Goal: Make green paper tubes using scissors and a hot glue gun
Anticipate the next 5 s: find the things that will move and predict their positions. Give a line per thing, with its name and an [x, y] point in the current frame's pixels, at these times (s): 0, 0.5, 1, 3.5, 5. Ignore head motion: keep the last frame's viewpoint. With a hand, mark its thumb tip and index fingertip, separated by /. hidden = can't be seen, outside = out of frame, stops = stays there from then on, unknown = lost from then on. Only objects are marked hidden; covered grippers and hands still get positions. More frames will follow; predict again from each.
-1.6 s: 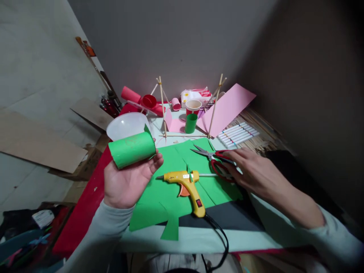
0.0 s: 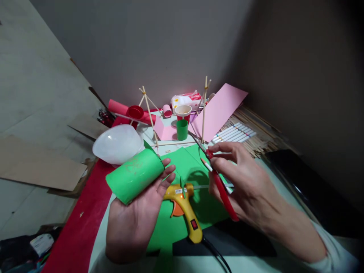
large green paper tube: [135, 175] [137, 178] [145, 188] [150, 186] hidden
red-handled scissors: [213, 171] [207, 181] [194, 195] [191, 187] [204, 192]
left hand: [138, 170]/[154, 158] [136, 171]/[149, 161] [174, 196]/[183, 185] [175, 193]/[184, 174] unknown
right hand: [214, 174]/[210, 174] [211, 183]/[203, 170] [190, 202]/[188, 184] [197, 194]/[192, 183] [197, 201]/[199, 189]

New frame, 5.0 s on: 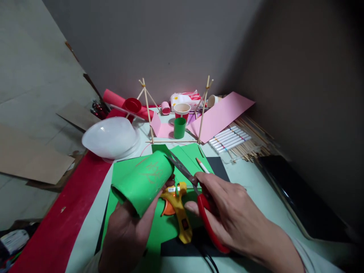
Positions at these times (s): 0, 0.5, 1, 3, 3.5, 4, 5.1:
large green paper tube: hidden [148, 182] hidden [152, 206] [153, 203] [154, 200] [145, 203]
red-handled scissors: [198, 191] [199, 192] [204, 190] [208, 199] [209, 198] [210, 199] [207, 205]
right hand: [191, 200]/[193, 188] [197, 197]/[194, 190] [201, 195]/[199, 189] [198, 214]/[201, 194] [201, 207]/[204, 200] [201, 207]/[206, 203] [199, 215]/[202, 206]

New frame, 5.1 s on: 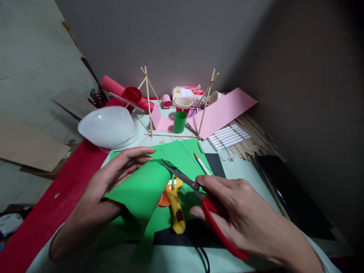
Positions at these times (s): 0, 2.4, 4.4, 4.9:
large green paper tube: [141, 193] [132, 200] hidden [146, 170]
red-handled scissors: [202, 199] [201, 199] [214, 162] [213, 162]
left hand: [149, 183]/[150, 153] [149, 166]/[148, 138] unknown
right hand: [194, 207]/[197, 199] [198, 205]/[196, 200] [209, 165]/[214, 162] [218, 167]/[217, 161]

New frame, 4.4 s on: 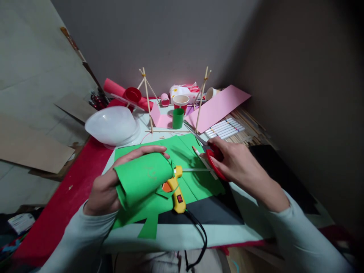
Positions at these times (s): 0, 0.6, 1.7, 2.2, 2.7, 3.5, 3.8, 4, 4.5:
large green paper tube: hidden [149, 158] [269, 203] [271, 208] [264, 208] [231, 204] [180, 191] [179, 198] [166, 218]
red-handled scissors: [209, 152] [210, 153] [221, 162] stops
right hand: [206, 154]/[210, 152] [214, 156]/[213, 152] [244, 194]/[286, 165] [248, 211]/[303, 176] [248, 222]/[291, 184] [218, 247]/[308, 189] [225, 267]/[237, 168] unknown

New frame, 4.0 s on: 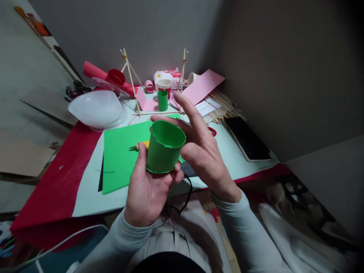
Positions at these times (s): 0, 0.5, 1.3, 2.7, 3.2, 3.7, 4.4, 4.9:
large green paper tube: [165, 147] [155, 158] [159, 155] [129, 175] [130, 185] [143, 164] [139, 152] [112, 137]
left hand: [144, 139]/[166, 143] [141, 142]/[158, 139] [138, 147]/[160, 144] [64, 149]/[110, 127] [53, 156]/[108, 127] [120, 146]/[127, 131] [144, 140]/[130, 122] [115, 115]/[122, 115]
right hand: [174, 146]/[174, 93] [143, 150]/[150, 110] [155, 152]/[158, 108] [140, 187]/[135, 195] [146, 192]/[147, 208] [148, 179]/[141, 185] [158, 194]/[145, 183] [199, 131]/[193, 132]

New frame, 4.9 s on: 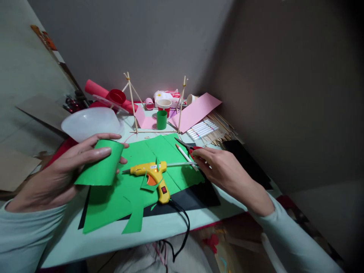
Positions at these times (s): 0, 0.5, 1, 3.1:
large green paper tube: [102, 163] [102, 158] [76, 170] hidden
yellow hot glue gun: [154, 174] [145, 169] [140, 145] [132, 160]
left hand: [108, 141]/[117, 137] [111, 145]/[117, 133] [84, 152]/[100, 137] unknown
right hand: [197, 157]/[191, 157] [153, 190]/[156, 176] [154, 158]/[163, 159] [154, 185]/[154, 173]

